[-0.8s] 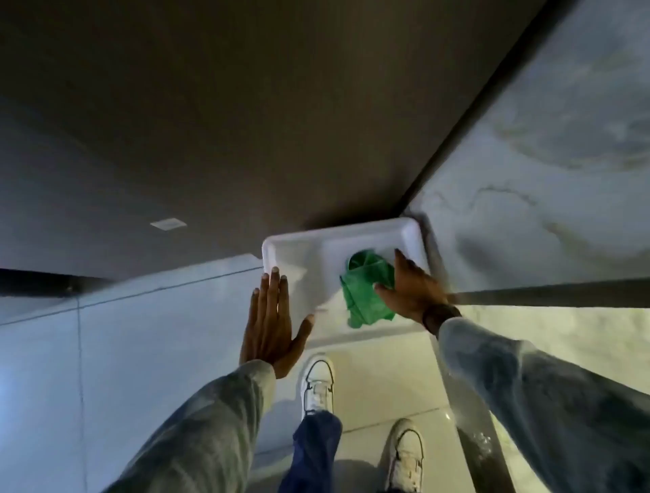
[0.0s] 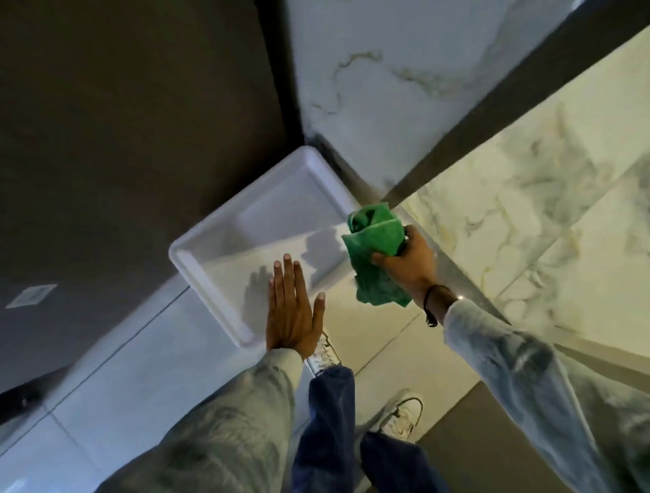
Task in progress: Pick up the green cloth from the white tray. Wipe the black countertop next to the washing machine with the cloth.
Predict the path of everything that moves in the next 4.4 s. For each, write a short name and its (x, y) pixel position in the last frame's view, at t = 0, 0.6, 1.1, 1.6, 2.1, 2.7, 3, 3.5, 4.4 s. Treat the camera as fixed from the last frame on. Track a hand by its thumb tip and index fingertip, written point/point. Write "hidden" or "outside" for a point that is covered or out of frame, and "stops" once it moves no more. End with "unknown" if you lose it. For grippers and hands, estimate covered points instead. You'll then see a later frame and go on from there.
green cloth: (375, 252) (450, 270) (391, 241) (399, 230) (422, 232) (431, 262) (484, 327) (487, 339) (478, 325)
left hand: (321, 292)/(294, 261) (395, 283)/(383, 260) (370, 257)/(366, 238) (372, 254)/(361, 237) (373, 254)/(361, 237) (383, 260)/(370, 242) stops
right hand: (370, 254)/(390, 234) (444, 271)/(465, 266) (382, 239)/(399, 222) (375, 231)/(392, 214) (404, 226)/(417, 214) (410, 259)/(422, 244) (473, 309)/(491, 310) (481, 321)/(498, 325) (469, 308)/(484, 309)

